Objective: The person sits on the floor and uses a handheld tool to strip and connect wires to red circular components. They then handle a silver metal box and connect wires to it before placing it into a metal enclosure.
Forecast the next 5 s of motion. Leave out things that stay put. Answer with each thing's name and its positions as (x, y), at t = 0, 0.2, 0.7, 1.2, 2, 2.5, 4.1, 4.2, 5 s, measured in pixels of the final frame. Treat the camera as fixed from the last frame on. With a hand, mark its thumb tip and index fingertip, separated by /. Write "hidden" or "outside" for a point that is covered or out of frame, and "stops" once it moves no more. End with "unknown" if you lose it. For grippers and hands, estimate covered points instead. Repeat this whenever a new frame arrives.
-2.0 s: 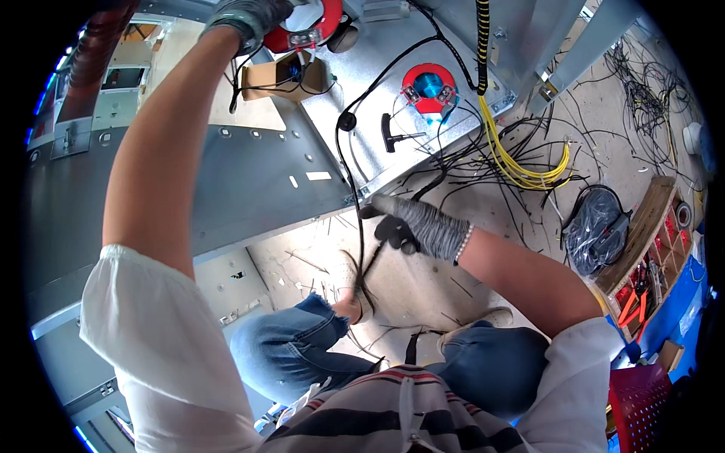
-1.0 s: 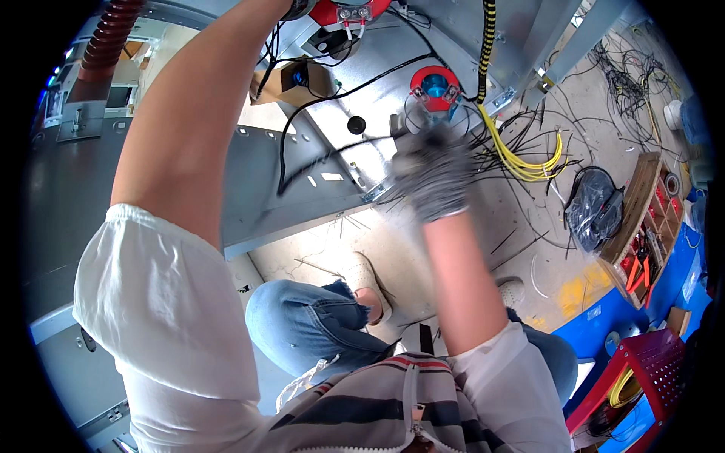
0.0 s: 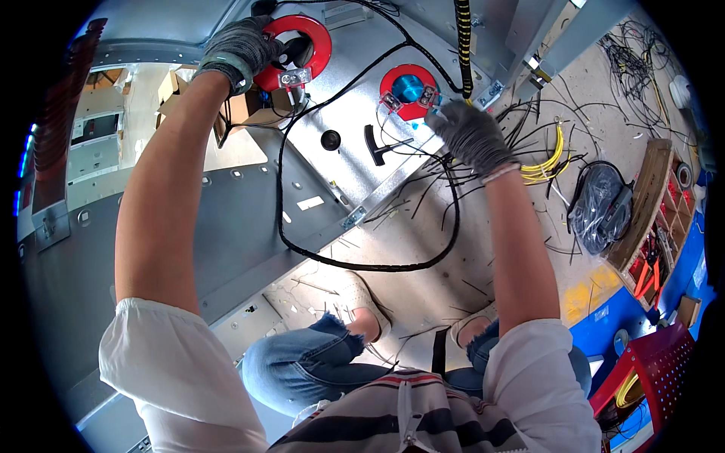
large red and black ring transformer: (290, 52) (291, 55) (298, 60) (289, 68) (339, 96) (284, 75) hidden hidden (271, 111)
small red ring transformer with blue base: (408, 92) (412, 90) (375, 70) (370, 72) stops
black wrapped cable harness: (357, 267) (357, 267) (357, 267) (360, 260) (340, 229) stops
left hand: (276, 42)/(266, 19) (278, 47)/(269, 23) (283, 56)/(274, 34) (271, 64)/(262, 44) (330, 89)/(326, 67) (278, 78)/(270, 83) (394, 372)/(396, 356) (391, 377)/(395, 362) (295, 345)/(305, 333)
right hand: (430, 120)/(442, 112) (421, 129)/(442, 131) (353, 112)/(358, 104) (414, 191)/(429, 194) (417, 104)/(421, 110) (460, 142)/(457, 147) (231, 310)/(205, 278) (231, 306)/(205, 276) (313, 313)/(341, 274)

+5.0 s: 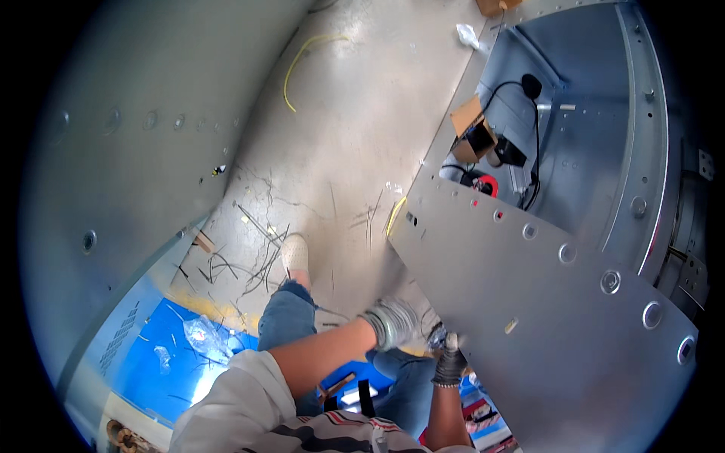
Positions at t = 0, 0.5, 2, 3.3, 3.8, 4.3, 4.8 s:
large red and black ring transformer: (484, 186) (484, 186) (484, 203) (539, 84) (510, 98) (518, 87) (518, 87)
black wrapped cable harness: (535, 125) (535, 125) (535, 125) (535, 125) (535, 125) (495, 66) (588, 131)
left hand: (404, 332)/(400, 323) (352, 290)/(350, 280) (524, 39)/(528, 35) (493, 43)/(496, 39) (458, 48)/(458, 45) (462, 48)/(461, 44) (490, 81)/(494, 75)
right hand: (449, 333)/(462, 325) (363, 358)/(353, 352) (476, 191)/(477, 207) (533, 82)/(544, 93) (496, 97)/(513, 101) (485, 80)/(492, 85) (598, 132)/(598, 134)

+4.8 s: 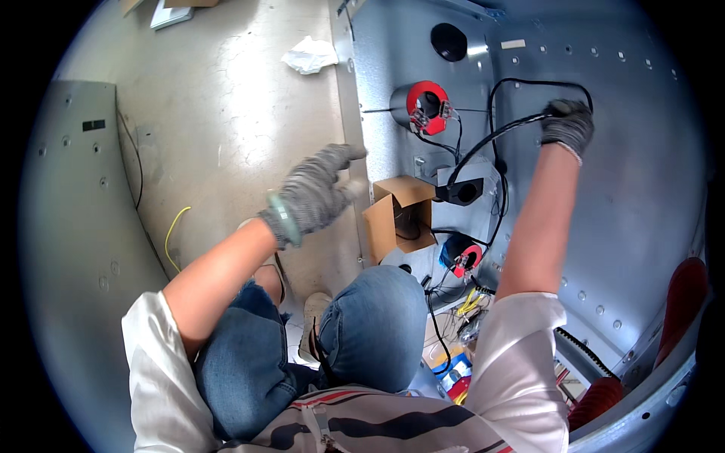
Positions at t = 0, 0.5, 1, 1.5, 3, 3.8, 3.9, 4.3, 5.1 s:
large red and black ring transformer: (423, 108) (425, 106) (425, 108) (391, 60) (375, 89) hidden hidden hidden hidden
black wrapped cable harness: (561, 112) (572, 148) (617, 139) (513, 101) (486, 173) stops
left hand: (366, 185)/(368, 154) (404, 123)/(417, 106) (415, 118)/(425, 99) (388, 85)/(389, 64) (368, 249)/(390, 219) (374, 233)/(396, 210) stops
right hand: (576, 107)/(578, 115) (579, 148)/(570, 134) (624, 138)/(614, 125) (506, 115)/(510, 116) (442, 259)/(470, 261) (481, 237)/(488, 246) (479, 233)/(490, 243) (483, 196)/(496, 191) (495, 186)/(509, 189)

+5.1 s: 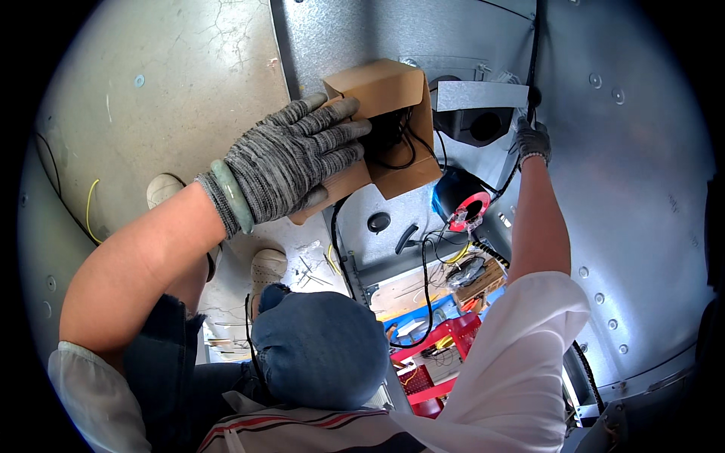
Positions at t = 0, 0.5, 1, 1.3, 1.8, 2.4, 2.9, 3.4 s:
silver finned metal box: (520, 120) (517, 118) (519, 119) (519, 119) (520, 111) (553, 106) hidden (513, 7)
right hand: (521, 118)/(537, 126) (512, 118)/(514, 122) (497, 121)/(513, 122) (497, 119)/(513, 119) (496, 120)/(517, 96) (548, 122)/(567, 124) unknown

